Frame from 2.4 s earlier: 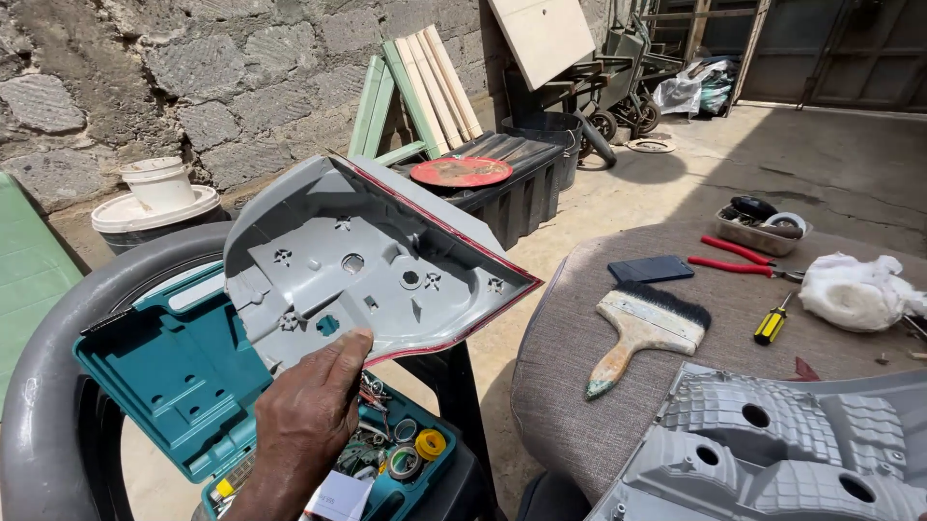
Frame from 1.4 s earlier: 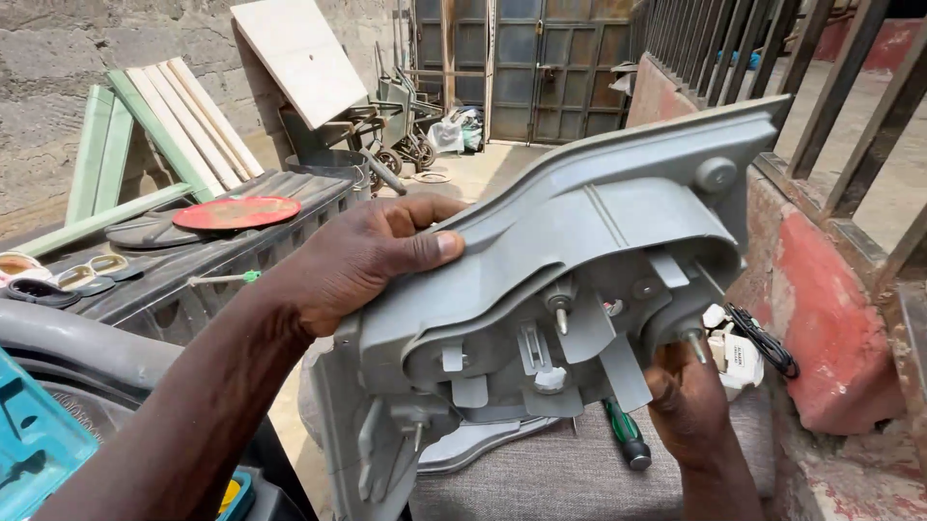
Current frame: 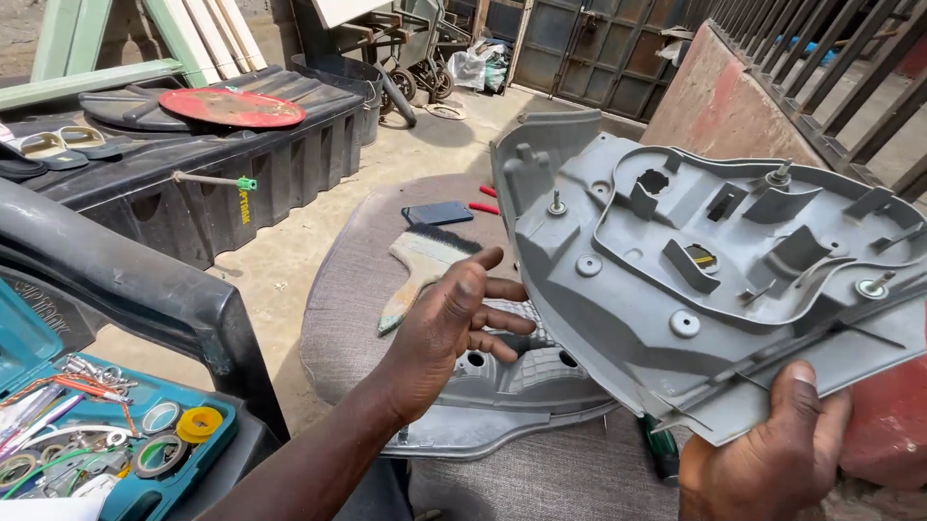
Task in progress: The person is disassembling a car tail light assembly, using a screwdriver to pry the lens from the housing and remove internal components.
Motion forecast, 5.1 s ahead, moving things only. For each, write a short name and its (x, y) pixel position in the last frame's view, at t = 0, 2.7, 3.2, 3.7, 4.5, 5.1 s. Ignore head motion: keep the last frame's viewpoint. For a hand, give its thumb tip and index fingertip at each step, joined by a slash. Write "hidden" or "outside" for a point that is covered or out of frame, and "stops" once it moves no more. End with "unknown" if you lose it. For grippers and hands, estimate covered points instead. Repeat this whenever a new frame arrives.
grey tail light housing: (710, 268) (533, 344) (494, 345) (548, 354) (579, 326) (550, 343)
left hand: (472, 271)/(515, 250) (594, 248)/(561, 269) (497, 231)/(489, 249) (458, 315)/(459, 299) (437, 312)/(397, 344) (416, 319)/(382, 345)

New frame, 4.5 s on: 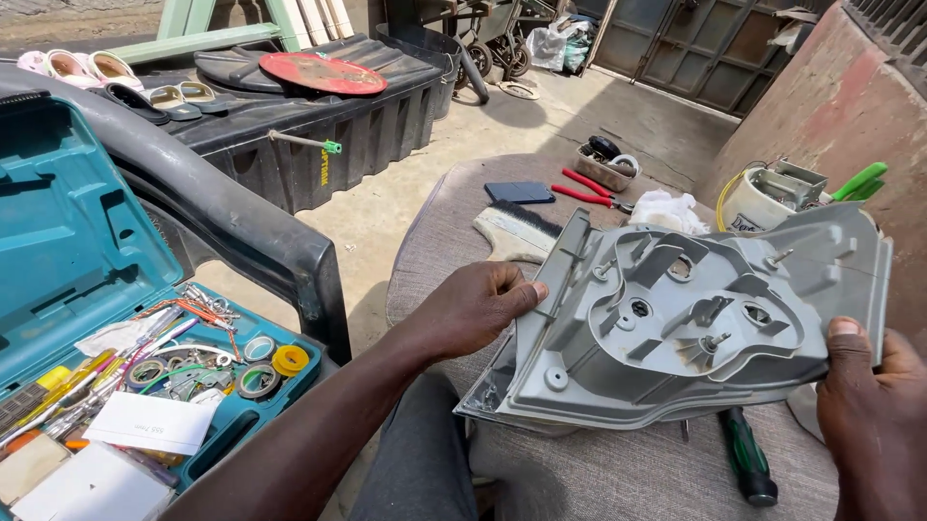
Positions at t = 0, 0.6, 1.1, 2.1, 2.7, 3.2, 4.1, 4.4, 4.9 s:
grey tail light housing: (688, 318) (649, 333) (611, 344) (600, 351) (643, 360) (662, 357) (624, 349) (593, 356) (600, 355)
left hand: (543, 286)/(502, 311) (515, 291)/(481, 311) (503, 304)/(476, 319) (515, 319)/(502, 333) (556, 374)/(570, 335) (544, 383)/(554, 331) (537, 348)/(524, 306) (533, 340)/(513, 312) (543, 333)/(512, 306)
right hand: (842, 318)/(828, 366) (785, 338)/(775, 367) (762, 347)/(762, 347) (750, 352)/(740, 343) (765, 345)/(759, 343) (796, 329)/(777, 328) (753, 319)/(754, 321) (721, 338)/(712, 323) (748, 328)/(787, 286)

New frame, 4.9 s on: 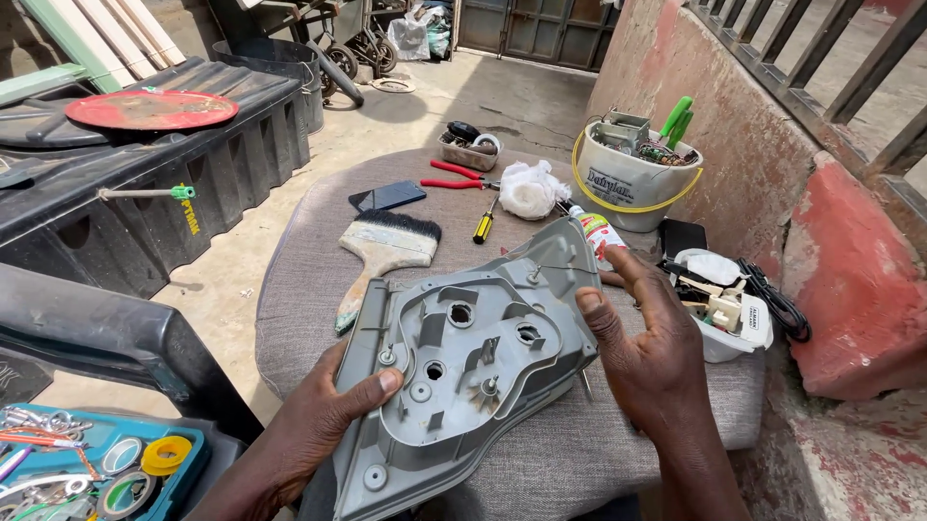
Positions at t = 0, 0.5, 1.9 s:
grey tail light housing: (466, 362) (464, 362) (466, 337)
left hand: (393, 365)/(373, 335) (379, 363)/(376, 337) (502, 418)/(495, 354)
right hand: (583, 298)/(612, 246) (499, 349)/(513, 295) (703, 327)/(682, 307)

